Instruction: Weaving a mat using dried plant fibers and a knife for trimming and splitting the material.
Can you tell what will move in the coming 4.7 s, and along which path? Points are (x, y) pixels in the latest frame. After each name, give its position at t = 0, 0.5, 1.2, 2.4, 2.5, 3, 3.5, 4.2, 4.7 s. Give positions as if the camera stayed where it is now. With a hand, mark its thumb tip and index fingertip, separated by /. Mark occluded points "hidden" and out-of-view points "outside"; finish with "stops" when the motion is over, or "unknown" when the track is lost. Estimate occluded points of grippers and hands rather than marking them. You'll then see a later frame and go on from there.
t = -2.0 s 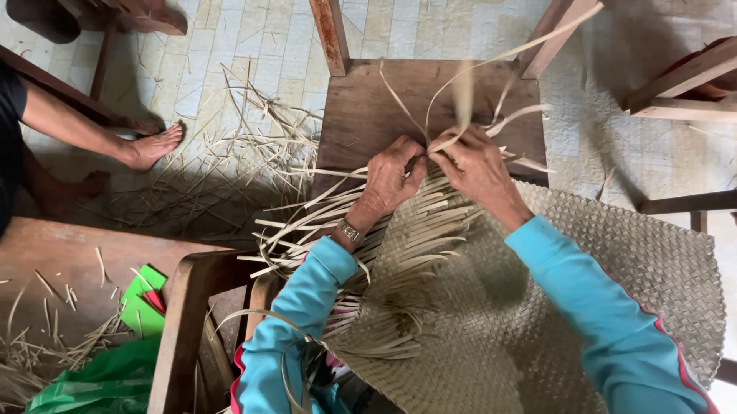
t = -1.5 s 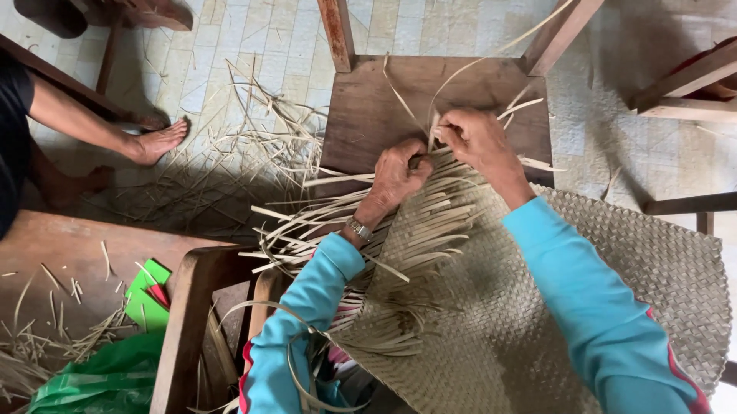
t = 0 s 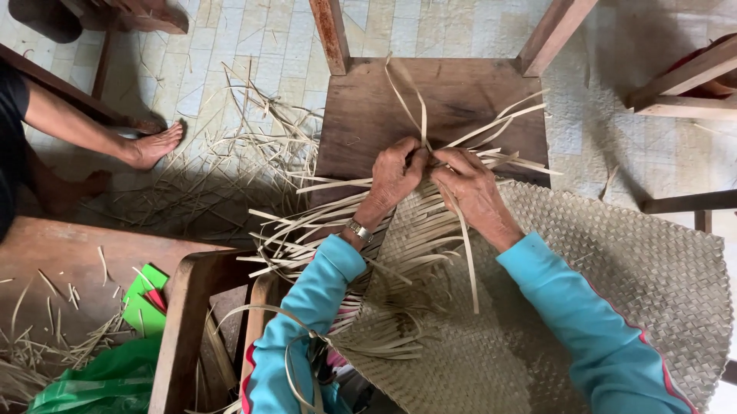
left hand: (425, 151)/(425, 154) (427, 159)/(427, 155) (420, 147)/(423, 151) (412, 140)/(421, 139) (414, 137)/(424, 132) (435, 143)/(437, 133) (438, 143)/(437, 141) (428, 136)/(431, 142) (422, 148)/(415, 152)
right hand: (440, 178)/(441, 184) (440, 148)/(442, 154) (434, 153)/(431, 154) (438, 150)/(443, 148) (436, 152)/(442, 151) (435, 159)/(437, 161) (436, 152)/(430, 150) (431, 157)/(432, 156) (428, 158)/(427, 154)

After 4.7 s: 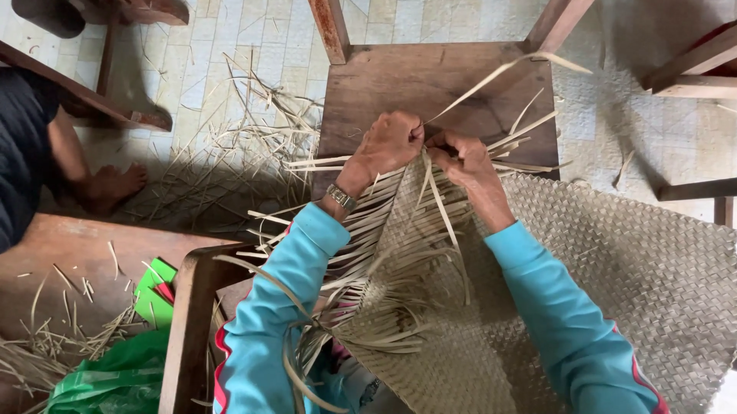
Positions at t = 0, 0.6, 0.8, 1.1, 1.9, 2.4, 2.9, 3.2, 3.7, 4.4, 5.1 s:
left hand: (420, 139)/(413, 143) (421, 140)/(418, 143) (419, 136)/(413, 141) (427, 141)/(418, 141) (405, 160)/(421, 157) (419, 143)/(422, 138) (417, 147)/(421, 142) (417, 149)/(419, 142) (428, 130)/(421, 139) (424, 141)/(426, 141) (422, 153)/(422, 143)
right hand: (424, 150)/(424, 145) (421, 145)/(416, 144) (433, 148)/(428, 150) (437, 145)/(444, 145) (426, 141)/(421, 140) (432, 144)/(425, 146) (424, 142)/(423, 146) (428, 142)/(424, 150) (442, 147)/(438, 150) (434, 143)/(428, 143) (435, 143)/(426, 142)

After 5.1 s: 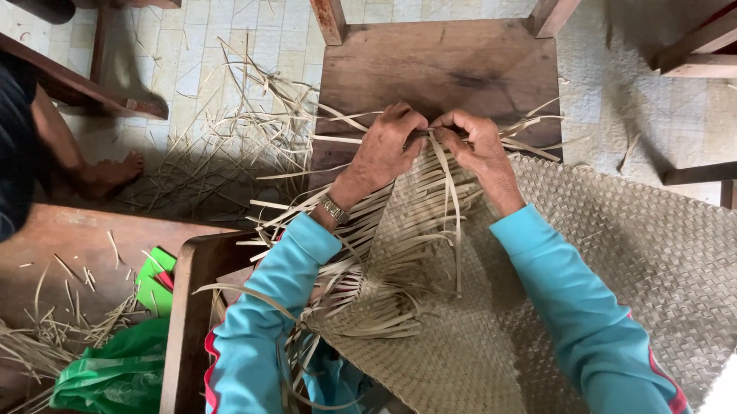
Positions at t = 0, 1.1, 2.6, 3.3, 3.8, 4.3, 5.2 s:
left hand: (423, 141)/(423, 131) (425, 137)/(426, 129) (435, 129)/(431, 132) (433, 127)/(433, 131) (426, 118)/(430, 128) (420, 129)/(422, 129) (435, 130)/(436, 132)
right hand: (436, 131)/(427, 130) (438, 132)/(452, 132) (450, 124)/(461, 138) (439, 112)/(442, 115) (435, 105)/(436, 117) (433, 111)/(427, 111) (440, 124)/(441, 132)

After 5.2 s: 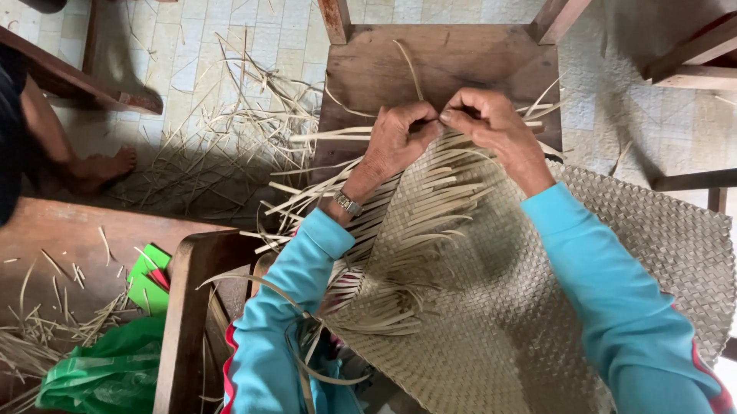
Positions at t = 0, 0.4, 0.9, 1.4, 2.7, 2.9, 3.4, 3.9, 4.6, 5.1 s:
woven fiber mat: (504, 281) (501, 291) (494, 291) (466, 272) (465, 265) (467, 263) (466, 263) (468, 256) stops
left hand: (436, 126)/(437, 128) (444, 125)/(445, 128) (433, 131)/(430, 122) (374, 159)/(376, 163) (162, 196)/(149, 197) (155, 194)/(147, 194) (154, 192)/(150, 188) (137, 229)/(138, 226) (125, 214)/(127, 207) (103, 197)/(113, 186)
right hand: (443, 118)/(444, 127) (454, 133)/(452, 118) (434, 143)/(454, 150) (417, 134)/(433, 134) (417, 131)/(429, 131) stops

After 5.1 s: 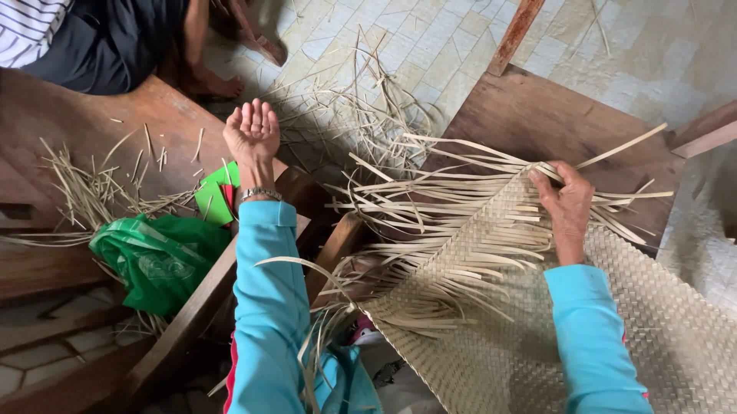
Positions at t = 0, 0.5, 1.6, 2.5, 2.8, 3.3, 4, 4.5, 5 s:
woven fiber mat: (524, 305) (524, 304) (527, 308) (532, 322) (531, 320) (532, 322) (532, 321) (539, 323) (543, 309)
knife with purple handle: hidden hidden (214, 175) (218, 189) (225, 199) (226, 191) (231, 194) (228, 191) (225, 187)
bright green plastic card: (213, 204) (213, 204) (213, 204) (213, 204) (246, 209) (245, 209) (244, 209) (229, 206) (175, 203)
left hand: (239, 109)/(247, 105) (150, 73)/(209, 50) (234, 198)/(220, 168) (233, 192)/(225, 182) (236, 199)/(228, 187) (232, 198)/(227, 192) (235, 199)/(230, 192) (233, 197)/(232, 189) (226, 185)/(229, 180)
right hand: (531, 173)/(536, 174) (532, 173)/(540, 178) (534, 175)/(541, 178) (541, 177)/(547, 174) (541, 176)/(547, 174) (541, 177)/(548, 165) (542, 176)/(549, 163) (542, 175)/(555, 154) (542, 175)/(551, 156)

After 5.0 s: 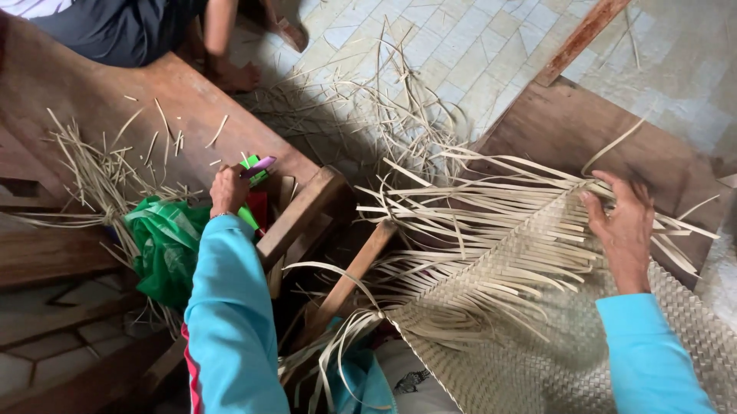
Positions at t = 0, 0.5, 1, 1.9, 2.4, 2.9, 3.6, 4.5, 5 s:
woven fiber mat: (570, 328) (558, 331) stops
knife with purple handle: (241, 176) (239, 177) (219, 144) (587, 305) (570, 318) (570, 309) (552, 314) (549, 319) (545, 320)
bright green plastic card: (244, 215) (244, 217) (303, 227) (524, 267) (512, 270) (547, 280) (208, 166) (232, 167) (227, 175)
left hand: (243, 173)/(246, 168) (238, 183)/(242, 173) (221, 147)/(221, 143) (599, 331)/(595, 327) (567, 342)/(563, 340) (550, 291)/(562, 285) (199, 180)/(193, 172) (261, 192)/(256, 188) (248, 188)/(249, 182)
right hand: (583, 192)/(594, 173) (588, 196)/(596, 175) (614, 189)/(635, 169) (596, 253)/(596, 258) (583, 276)/(570, 266) (561, 274)/(535, 277) (533, 278)/(514, 282) (525, 287)/(511, 294) (522, 285)/(507, 294)

